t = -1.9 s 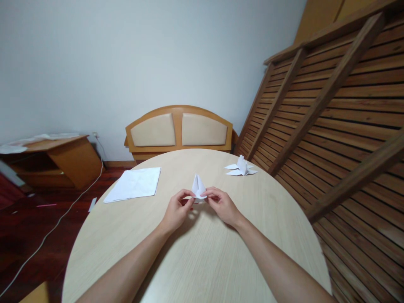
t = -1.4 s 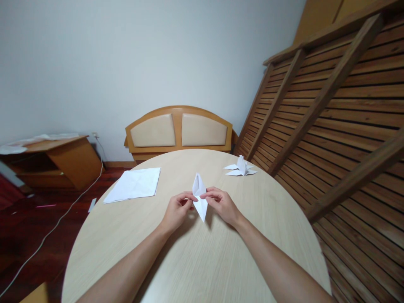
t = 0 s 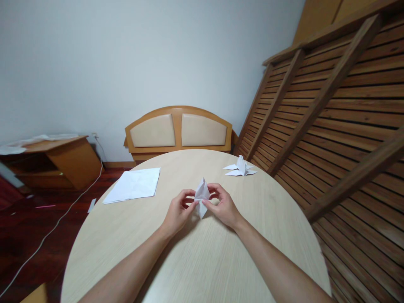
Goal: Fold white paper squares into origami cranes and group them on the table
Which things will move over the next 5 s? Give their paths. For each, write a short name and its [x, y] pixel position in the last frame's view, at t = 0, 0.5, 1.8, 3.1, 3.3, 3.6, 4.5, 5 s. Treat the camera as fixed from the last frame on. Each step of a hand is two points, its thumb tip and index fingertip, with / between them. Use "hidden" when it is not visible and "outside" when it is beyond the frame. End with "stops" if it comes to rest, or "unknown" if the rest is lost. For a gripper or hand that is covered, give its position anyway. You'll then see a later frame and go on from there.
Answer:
right hand: [203, 200]/[205, 187] [202, 200]/[202, 193] [204, 199]/[199, 191] [203, 195]/[202, 195] [203, 196]/[201, 196] [202, 198]/[204, 203] [205, 191]/[204, 197] [204, 193]/[202, 192]

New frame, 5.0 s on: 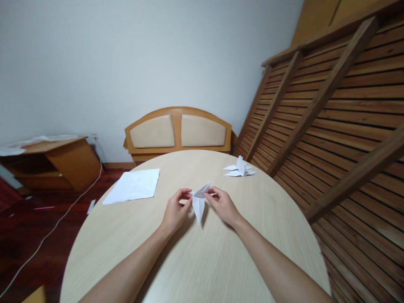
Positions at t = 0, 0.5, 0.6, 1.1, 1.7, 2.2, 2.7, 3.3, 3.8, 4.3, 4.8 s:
left hand: [194, 198]/[192, 192] [195, 198]/[193, 195] [195, 197]/[192, 195] [195, 197]/[190, 194] [196, 200]/[191, 196] [197, 198]/[191, 196] [196, 196]/[190, 196] [195, 195]/[189, 196] [197, 197]/[192, 197] [196, 199]/[197, 194] [194, 203]/[201, 195]
right hand: [204, 194]/[201, 193] [211, 187]/[208, 181] [211, 187]/[208, 181] [210, 189]/[209, 184] [209, 191]/[206, 184] [211, 192]/[211, 188] [213, 194]/[210, 193] [209, 190]/[209, 191] [211, 189]/[209, 189] stops

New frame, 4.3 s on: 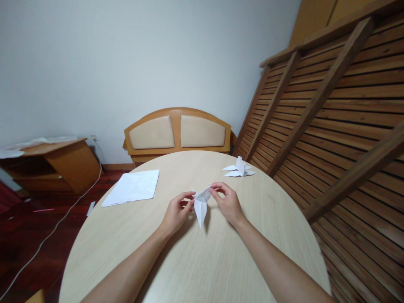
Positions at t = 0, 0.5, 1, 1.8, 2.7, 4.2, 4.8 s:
right hand: [210, 188]/[210, 188] [211, 188]/[209, 187] [208, 189]/[206, 187] [209, 191]/[207, 189] [210, 193]/[210, 184] [203, 199]/[201, 195] [204, 198]/[203, 195]

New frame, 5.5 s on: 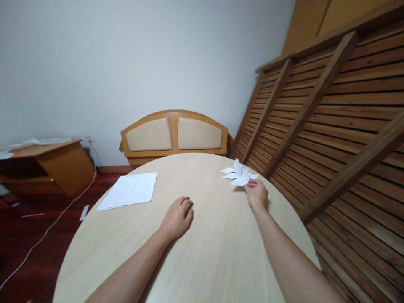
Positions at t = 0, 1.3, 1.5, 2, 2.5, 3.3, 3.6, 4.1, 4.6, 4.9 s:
white paper square: [130, 189] [130, 189] [130, 189] [128, 189] [131, 189] [137, 189] [170, 210] [196, 214] stops
left hand: [191, 210]/[193, 206] [191, 210]/[193, 206] [191, 211]/[193, 207] [155, 196]/[147, 187] [154, 196]/[146, 191] [159, 187]/[157, 192] [202, 217]/[202, 222] [192, 214]/[188, 199] [189, 210]/[188, 197] [190, 212]/[191, 197]
right hand: [245, 185]/[248, 182] [245, 186]/[251, 180] [246, 186]/[253, 181] [211, 195]/[210, 191] [209, 198]/[208, 193] [209, 200]/[209, 193] [205, 195]/[205, 193] [208, 200]/[206, 193] [198, 209]/[199, 196] [201, 205]/[201, 194]

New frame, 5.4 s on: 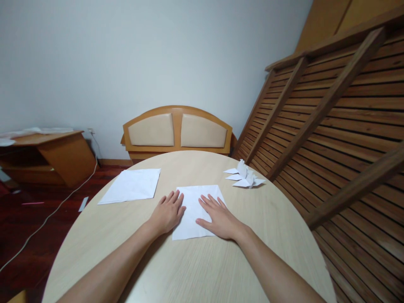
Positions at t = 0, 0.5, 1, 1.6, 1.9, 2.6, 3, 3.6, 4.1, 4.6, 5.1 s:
white paper square: [199, 210] [200, 202] [199, 201] [198, 197] [199, 192] [198, 184] [197, 183] [200, 195] [199, 199] [202, 189] [200, 191]
left hand: [184, 208]/[185, 196] [195, 231]/[198, 209] [188, 227]/[194, 209] [181, 198]/[179, 207] [179, 194]/[178, 199] [179, 190]/[174, 187] [178, 190]/[171, 184] [187, 203]/[187, 185] [182, 202]/[183, 189] [189, 201]/[184, 188] [181, 191]/[178, 189]
right hand: [196, 223]/[197, 200] [199, 225]/[198, 201] [208, 219]/[201, 207] [218, 201]/[214, 198] [219, 196]/[217, 194] [219, 193]/[220, 190] [220, 191]/[222, 187] [219, 199]/[219, 190] [218, 200]/[219, 188] [223, 188]/[223, 186] [223, 189]/[221, 190]

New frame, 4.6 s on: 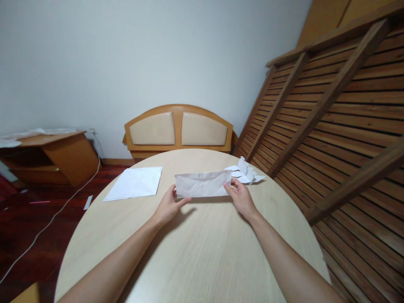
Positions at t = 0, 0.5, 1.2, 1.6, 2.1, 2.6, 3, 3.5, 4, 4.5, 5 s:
white paper square: [203, 184] [200, 186] [204, 206] [203, 208] [206, 221] [206, 218] [200, 234] [193, 193] [200, 198] [201, 197] [199, 192]
left hand: [191, 196]/[186, 185] [182, 187]/[180, 186] [182, 193]/[184, 197] [183, 195]/[185, 191] [195, 204]/[196, 202] [190, 202]/[189, 197] [196, 210]/[196, 216] [180, 187]/[182, 192] [190, 194]/[187, 185] [193, 199]/[194, 191] [190, 197]/[193, 196]
right hand: [224, 184]/[223, 183] [224, 185]/[221, 186] [226, 186]/[221, 185] [218, 195]/[216, 192] [204, 200]/[207, 206] [215, 194]/[219, 206] [208, 200]/[213, 211] [214, 187]/[212, 184] [210, 192]/[215, 179] [205, 201]/[206, 188] [209, 195]/[206, 193]

